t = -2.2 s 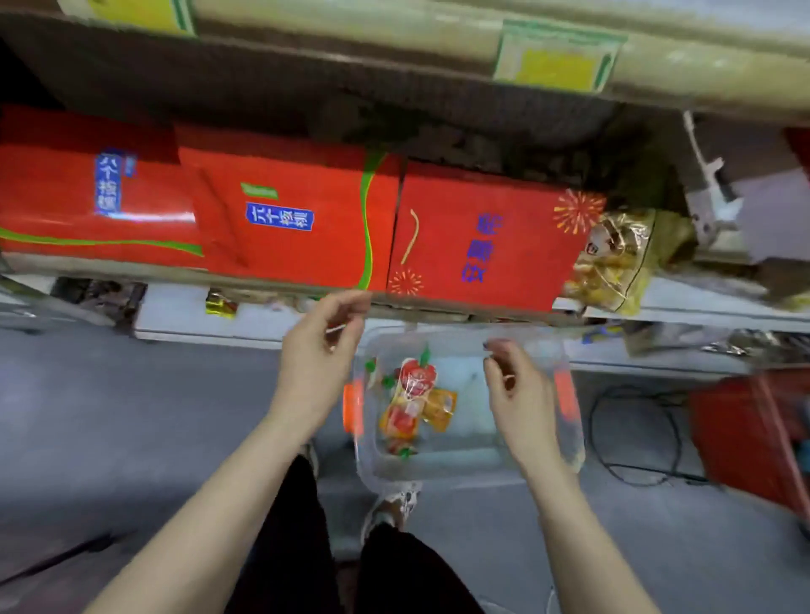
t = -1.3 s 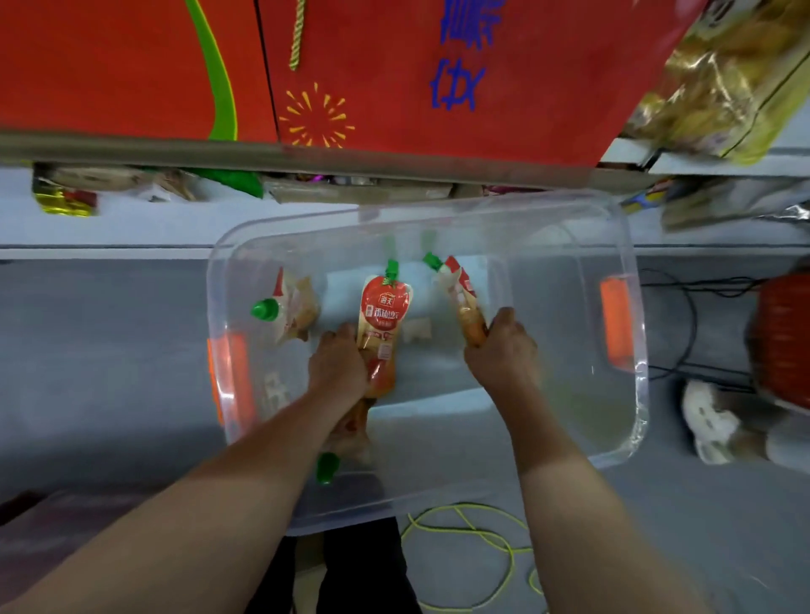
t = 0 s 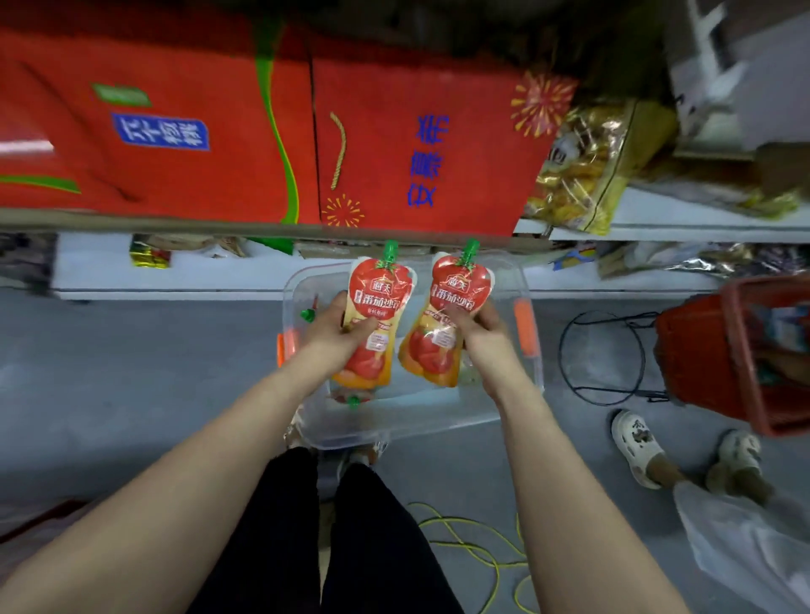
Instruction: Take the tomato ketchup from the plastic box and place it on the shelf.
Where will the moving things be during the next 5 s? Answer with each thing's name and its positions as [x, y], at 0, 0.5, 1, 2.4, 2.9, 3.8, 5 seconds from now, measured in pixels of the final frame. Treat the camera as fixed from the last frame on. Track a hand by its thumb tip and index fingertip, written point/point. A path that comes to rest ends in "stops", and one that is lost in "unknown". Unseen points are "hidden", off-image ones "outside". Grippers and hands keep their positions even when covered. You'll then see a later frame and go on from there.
red ketchup pouch with green cap: [373, 318] [188, 193] hidden hidden hidden hidden hidden
red ketchup pouch with green cap: [447, 317] [426, 172] hidden hidden hidden hidden hidden
left hand: [378, 316]/[368, 296] [253, 197]/[218, 120] unknown
right hand: [445, 305]/[447, 293] [433, 150]/[434, 95] unknown

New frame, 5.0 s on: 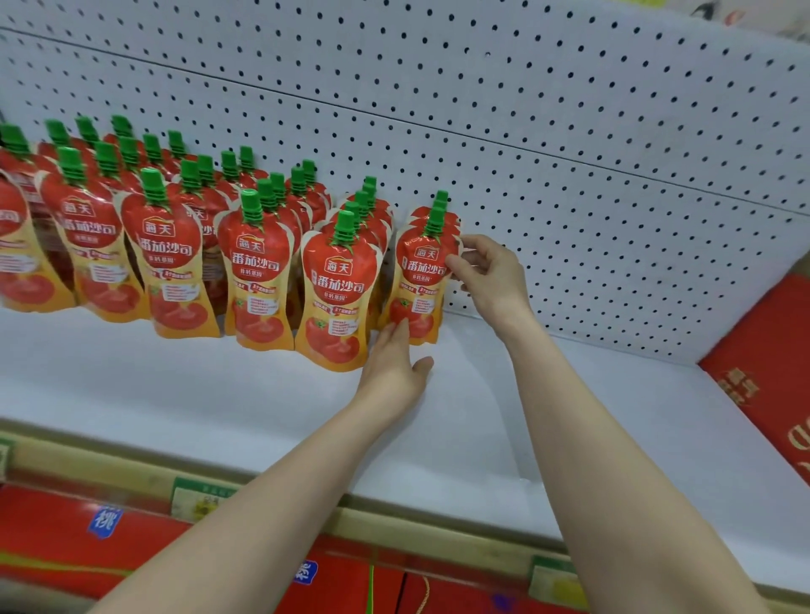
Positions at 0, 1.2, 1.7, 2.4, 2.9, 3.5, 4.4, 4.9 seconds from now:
red ketchup pouch with green cap: [421, 281] hidden hidden hidden hidden hidden [399, 330] hidden
red ketchup pouch with green cap: hidden outside outside outside outside outside [74, 570] [171, 318]
red ketchup pouch with green cap: hidden outside outside outside outside outside [466, 365] [413, 298]
left hand: [429, 351]/[403, 313] outside outside outside outside outside [212, 413]/[213, 372] [245, 319]/[257, 297]
right hand: [449, 254]/[448, 246] outside outside outside outside outside [477, 361]/[494, 345] [416, 299]/[430, 283]

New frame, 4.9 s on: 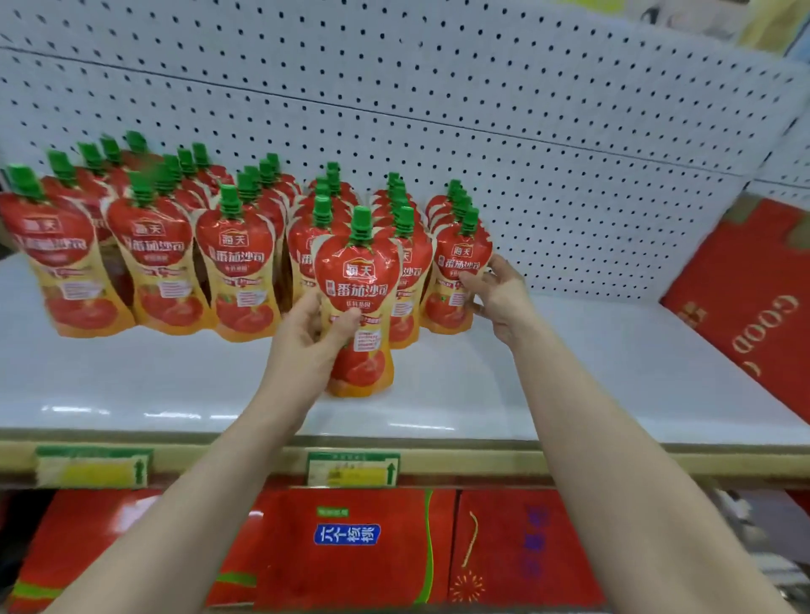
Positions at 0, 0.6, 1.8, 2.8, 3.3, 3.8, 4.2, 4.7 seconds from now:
red ketchup pouch with green cap: [358, 308] [403, 300] [469, 280] [457, 275] [459, 247] [459, 247] [459, 247] [454, 278]
red ketchup pouch with green cap: [456, 276] [455, 270] [457, 231] hidden hidden hidden hidden hidden
left hand: [358, 308]/[357, 289] [394, 312]/[392, 291] [398, 252]/[399, 206] [387, 306]/[412, 230] [329, 268]/[323, 200] [319, 269]/[328, 214] [321, 270]/[330, 213] [375, 341]/[398, 299]
right hand: [460, 276]/[467, 261] [470, 263]/[488, 251] [448, 297]/[472, 269] [430, 311]/[464, 283] [391, 269]/[415, 215] [387, 263]/[414, 216] [395, 263]/[418, 207] [433, 309]/[459, 298]

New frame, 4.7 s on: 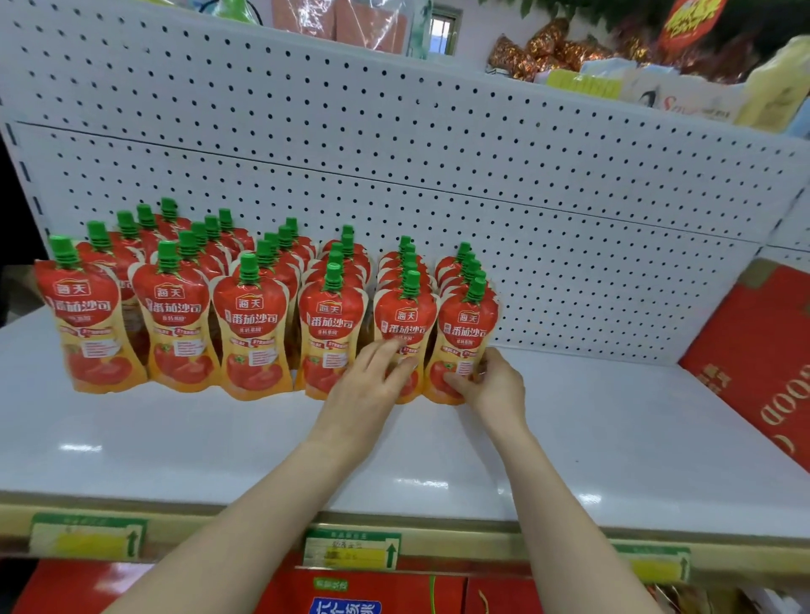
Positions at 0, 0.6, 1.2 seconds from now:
left hand: [381, 404]/[405, 362] [326, 348]/[324, 297] [249, 383]/[218, 313]
right hand: [440, 372]/[467, 360] [457, 310]/[466, 280] [323, 378]/[316, 361]

